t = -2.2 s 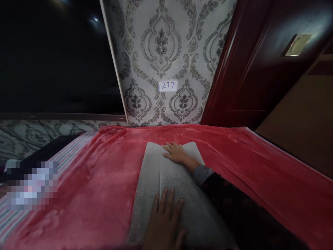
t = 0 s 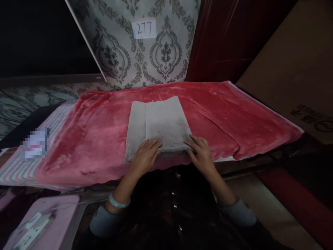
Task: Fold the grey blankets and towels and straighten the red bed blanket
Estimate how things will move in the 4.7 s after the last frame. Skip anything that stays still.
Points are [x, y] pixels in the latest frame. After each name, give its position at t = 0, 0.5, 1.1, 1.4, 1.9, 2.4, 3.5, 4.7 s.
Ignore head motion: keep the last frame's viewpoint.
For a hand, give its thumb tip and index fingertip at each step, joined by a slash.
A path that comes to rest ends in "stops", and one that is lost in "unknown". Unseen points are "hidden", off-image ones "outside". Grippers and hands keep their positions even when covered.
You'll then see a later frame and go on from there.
left hand: [158, 150]/[161, 142] [159, 155]/[164, 143] [163, 154]/[169, 142] [159, 156]/[168, 142] [153, 156]/[167, 142] [160, 155]/[167, 141] [170, 146]/[169, 130] [163, 154]/[164, 137]
right hand: [187, 148]/[184, 142] [181, 153]/[174, 144] [179, 153]/[168, 144] [180, 153]/[169, 143] [180, 153]/[169, 145] [184, 150]/[180, 141] [169, 106]/[169, 101] [146, 111]/[144, 105]

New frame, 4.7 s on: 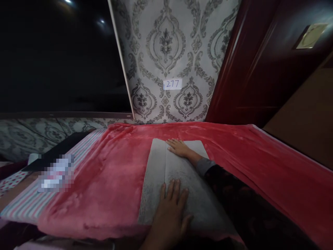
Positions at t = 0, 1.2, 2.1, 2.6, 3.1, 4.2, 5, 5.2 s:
folded grey towel: [182, 177] [182, 177] [182, 177] [184, 174] [186, 174] [222, 148] [185, 172] [186, 173]
left hand: [187, 216]/[189, 190] [173, 229]/[177, 199] [184, 226]/[190, 202] [183, 217]/[191, 197] [179, 201]/[188, 192] [201, 164]/[195, 147] [166, 201]/[162, 191] [164, 206]/[163, 194]
right hand: [167, 149]/[166, 141] [151, 150]/[149, 144] [233, 207]/[225, 188] [228, 203]/[221, 182] [239, 200]/[230, 184] [215, 131]/[222, 115] [188, 175]/[186, 164] [178, 196]/[172, 179]

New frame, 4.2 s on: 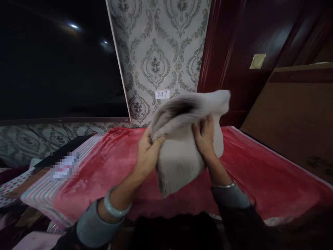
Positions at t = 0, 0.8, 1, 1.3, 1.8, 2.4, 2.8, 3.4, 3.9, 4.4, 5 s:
folded grey towel: [187, 135] [170, 161] [169, 161] [168, 159] stops
left hand: [164, 137]/[163, 129] [153, 179]/[152, 174] [152, 183]/[152, 176] [153, 181]/[153, 175] [148, 176]/[150, 173] [149, 168]/[144, 163] [153, 165]/[147, 154] [160, 170]/[156, 159] [154, 163]/[148, 153] stops
right hand: [186, 126]/[192, 116] [174, 165]/[174, 157] [163, 178]/[161, 167] [161, 191]/[153, 174] [162, 183]/[153, 173] [167, 197]/[153, 182] [163, 162]/[159, 155] [180, 145]/[181, 141] [155, 154]/[150, 149] [168, 140]/[168, 136] [169, 168]/[167, 158]

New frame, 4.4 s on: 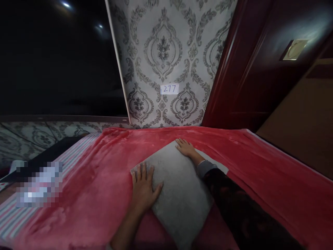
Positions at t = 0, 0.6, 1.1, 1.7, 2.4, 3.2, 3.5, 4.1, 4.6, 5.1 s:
left hand: [160, 183]/[152, 168] [162, 182]/[155, 167] [183, 218]/[181, 193] [169, 206]/[169, 186] [160, 174]/[155, 161] [164, 208]/[160, 187] [164, 209]/[161, 188] [150, 188]/[145, 174] [148, 188]/[144, 174] [149, 185]/[144, 172]
right hand: [176, 146]/[175, 140] [182, 190]/[177, 173] [211, 169]/[208, 159] [170, 222]/[168, 196] [176, 224]/[168, 202] [166, 196]/[161, 180] [192, 173]/[191, 161] [149, 177]/[144, 167] [187, 149]/[187, 145] [183, 191]/[179, 174]

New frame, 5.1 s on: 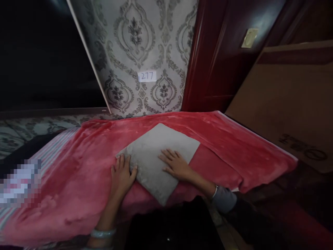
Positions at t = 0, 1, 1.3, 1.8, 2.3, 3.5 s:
left hand: [134, 166]/[129, 157] [159, 186]/[155, 169] [157, 189]/[154, 172] [146, 169]/[147, 157] [147, 169]/[147, 158] [139, 166]/[133, 155]
right hand: [164, 165]/[160, 153] [169, 174]/[165, 162] [174, 175]/[169, 165] [155, 192]/[150, 175] [162, 207]/[154, 190] [154, 151]/[150, 144]

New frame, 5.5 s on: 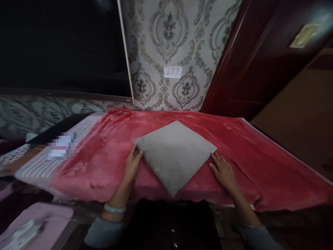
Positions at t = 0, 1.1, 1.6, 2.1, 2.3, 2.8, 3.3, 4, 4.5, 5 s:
folded grey towel: [175, 151] [173, 149] [174, 147] [175, 144] [170, 158] stops
left hand: [143, 151]/[140, 144] [145, 161]/[150, 155] [149, 157]/[149, 152] [144, 143]/[144, 141] [145, 151]/[143, 150] [139, 149]/[136, 145] [163, 150]/[160, 140] [160, 150]/[155, 140] [163, 163]/[162, 151] [147, 167]/[145, 155]
right hand: [211, 162]/[210, 154] [157, 164]/[153, 153] unknown

